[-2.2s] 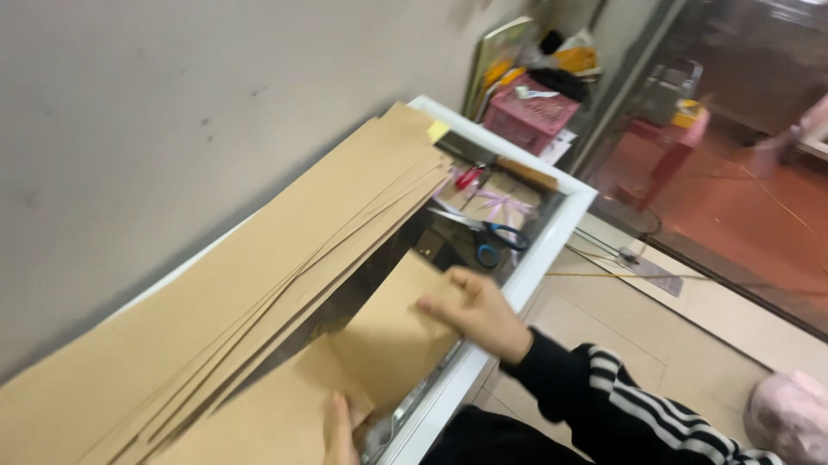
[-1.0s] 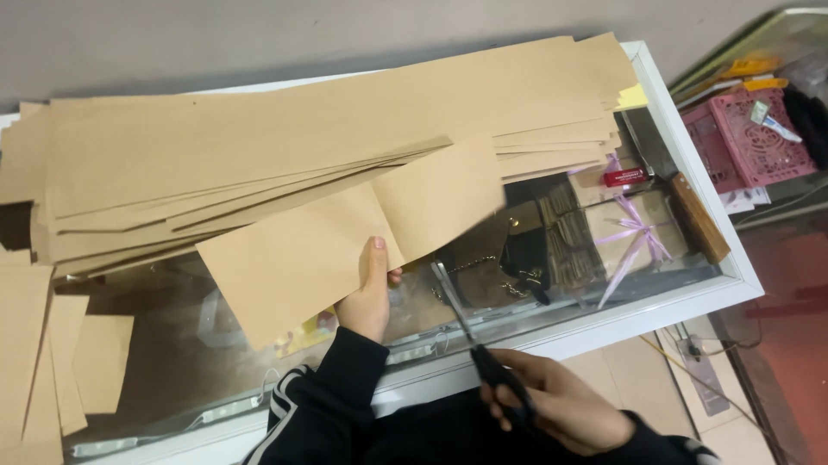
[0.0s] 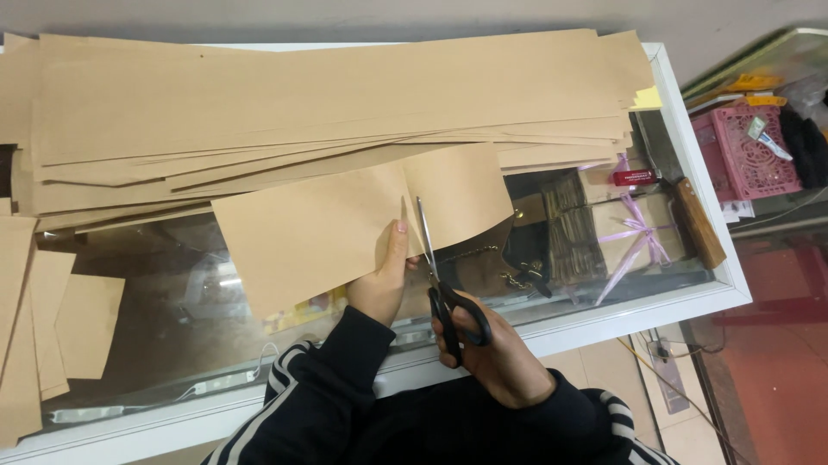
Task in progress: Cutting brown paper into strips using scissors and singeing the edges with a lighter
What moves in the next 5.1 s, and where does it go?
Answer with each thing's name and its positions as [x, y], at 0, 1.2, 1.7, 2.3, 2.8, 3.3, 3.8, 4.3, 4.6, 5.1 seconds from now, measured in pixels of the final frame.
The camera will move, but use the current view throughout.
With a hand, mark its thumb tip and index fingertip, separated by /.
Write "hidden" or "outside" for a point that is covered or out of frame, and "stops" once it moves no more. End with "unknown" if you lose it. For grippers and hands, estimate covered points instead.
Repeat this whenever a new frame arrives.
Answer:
black and blue scissors: [436, 284] [441, 283] [441, 282] [455, 263] [455, 254] [466, 256] [491, 255] [640, 241] [631, 244] [621, 230]
short creased brown paper sheet: [360, 226] [365, 221] [365, 218] [376, 220] [373, 220] [362, 217] [331, 220] [465, 258] [487, 227] [495, 228]
left hand: [401, 226]/[412, 236] [398, 223]/[412, 247] [398, 223]/[412, 249] [409, 231]/[411, 241] [410, 230]/[407, 234] [407, 228]/[403, 230] [404, 229]/[396, 227] [419, 245]/[421, 217] [438, 227]/[424, 199] [458, 238]/[430, 199]
right hand: [455, 311]/[433, 302] [446, 320]/[427, 301] [443, 323]/[426, 297] [456, 295]/[448, 302] [448, 289]/[446, 292] [450, 292]/[446, 296] [467, 290]/[458, 288] [596, 267]/[633, 242] [593, 268]/[621, 238] [573, 241]/[592, 216]

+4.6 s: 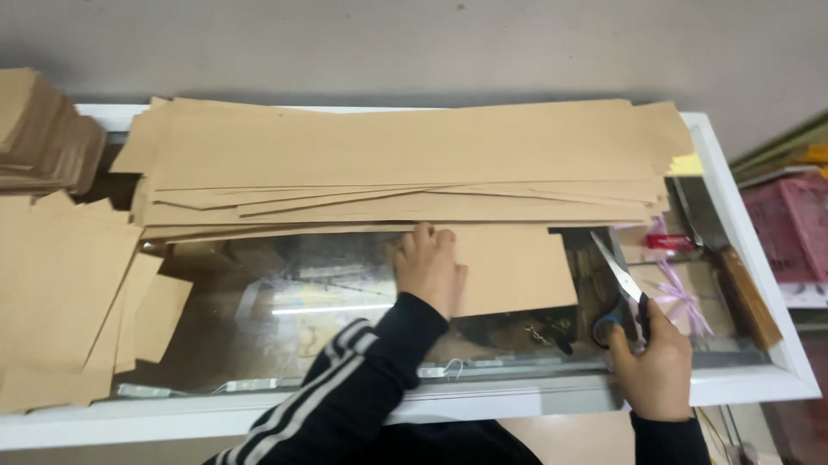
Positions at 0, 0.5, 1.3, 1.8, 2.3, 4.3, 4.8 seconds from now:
black and blue scissors: [630, 297] [604, 280] [580, 351] [580, 351] [580, 351] [682, 275] [672, 273]
short creased brown paper sheet: [507, 274] [514, 276] [480, 309] [485, 321] [380, 255] hidden hidden
left hand: [460, 269]/[450, 243] [479, 282]/[455, 243] [446, 316]/[407, 266] [449, 317]/[430, 276] [318, 268]/[304, 254] unknown
right hand: [619, 329]/[650, 301] [596, 298]/[616, 275] [491, 302]/[511, 263] [504, 314]/[515, 292] [496, 286]/[517, 257] [609, 307]/[640, 288] [625, 298]/[650, 300]

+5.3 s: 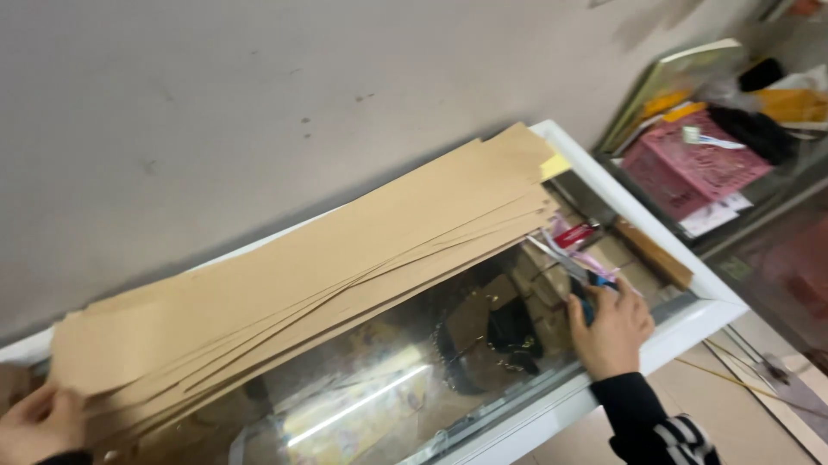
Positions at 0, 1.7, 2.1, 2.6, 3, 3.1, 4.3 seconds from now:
long brown paper strip: [298, 271] [325, 388] [358, 379] [355, 388] stops
left hand: [62, 393]/[54, 383] [368, 378]/[366, 381] [489, 352]/[476, 355] [483, 374]/[477, 360] [485, 357]/[485, 349] [486, 358]/[486, 348] [493, 362]/[491, 345]
right hand: [569, 299]/[588, 288] [500, 345]/[498, 322] [493, 348]/[488, 328] [491, 345]/[485, 327] [496, 343]/[485, 327] [496, 343]/[485, 326] [503, 331]/[486, 325]

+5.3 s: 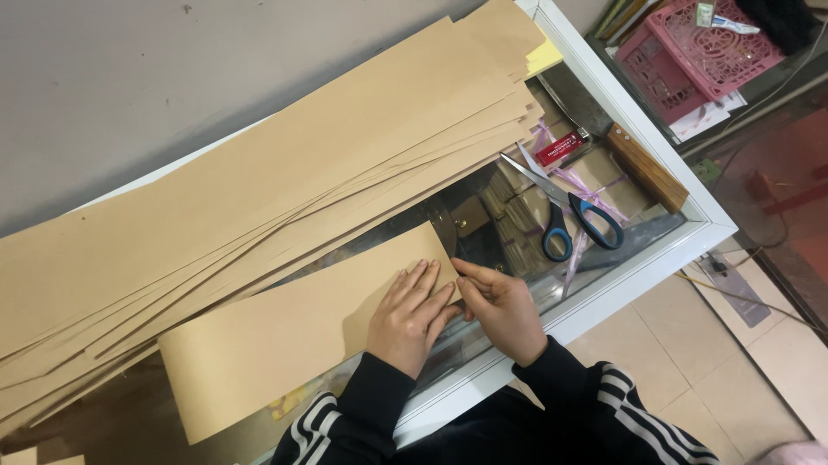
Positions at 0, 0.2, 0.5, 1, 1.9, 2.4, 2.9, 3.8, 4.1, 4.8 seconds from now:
long brown paper strip: [308, 329] [307, 330] [316, 330] [348, 335] [343, 341] [362, 322] [365, 318] [356, 327] [364, 314] [357, 327]
left hand: [456, 307]/[454, 285] [458, 313]/[441, 266] [380, 320]/[356, 278] [321, 360]/[265, 332] [246, 417]/[202, 382] [270, 395]/[238, 356] [300, 339]/[266, 310] [283, 364]/[241, 327] [280, 359]/[241, 323] [399, 299]/[374, 256]
right hand: [460, 283]/[451, 262] [464, 285]/[457, 261] [468, 290]/[464, 260] [488, 277]/[491, 246] [498, 269]/[509, 235] [283, 395]/[266, 346] [443, 259]/[450, 209] [390, 303]/[382, 262] [320, 342]/[307, 296] [439, 257]/[450, 206]

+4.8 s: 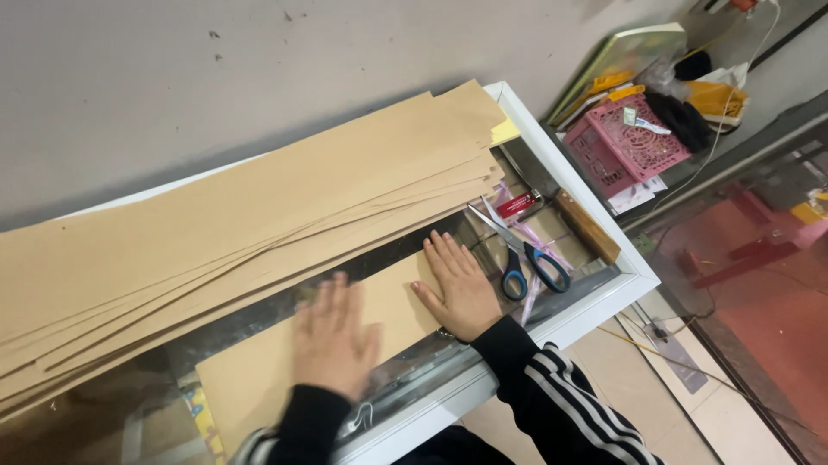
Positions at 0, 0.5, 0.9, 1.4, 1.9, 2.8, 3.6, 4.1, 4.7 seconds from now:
red lighter: [517, 205] [517, 205] [514, 200] [477, 222] [193, 445] [174, 367] [203, 435] [215, 460] [184, 383]
left hand: [376, 322]/[355, 282] [238, 388]/[207, 353] [208, 431]/[192, 398] [233, 445]/[208, 387] [237, 446]/[199, 379] [237, 449]/[148, 377] outside/[193, 386] outside/[196, 386] [236, 454]/[169, 378]
right hand: [415, 285]/[426, 241] [431, 281]/[430, 240] [537, 208]/[510, 187] [473, 230]/[481, 218] [199, 457]/[191, 437] [183, 375]/[170, 363] [206, 443]/[199, 444] outside/[210, 464] [193, 397]/[188, 390]

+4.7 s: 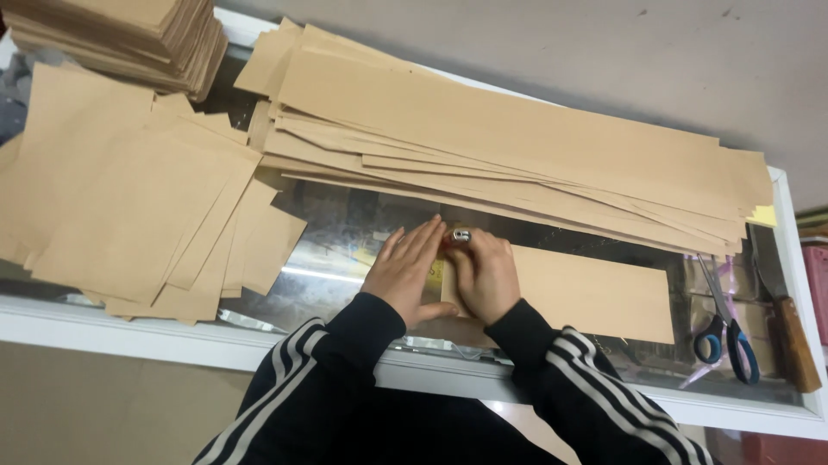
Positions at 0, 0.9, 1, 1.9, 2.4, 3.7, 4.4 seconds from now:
red lighter: [458, 236] [459, 230] [461, 226] [459, 249] [457, 237] [453, 291] [454, 291]
right hand: [448, 250]/[450, 244] [451, 246]/[450, 242] [450, 242]/[450, 237] [446, 260]/[443, 256] [445, 250]/[443, 247] [447, 296]/[434, 295] [441, 294]/[436, 291]

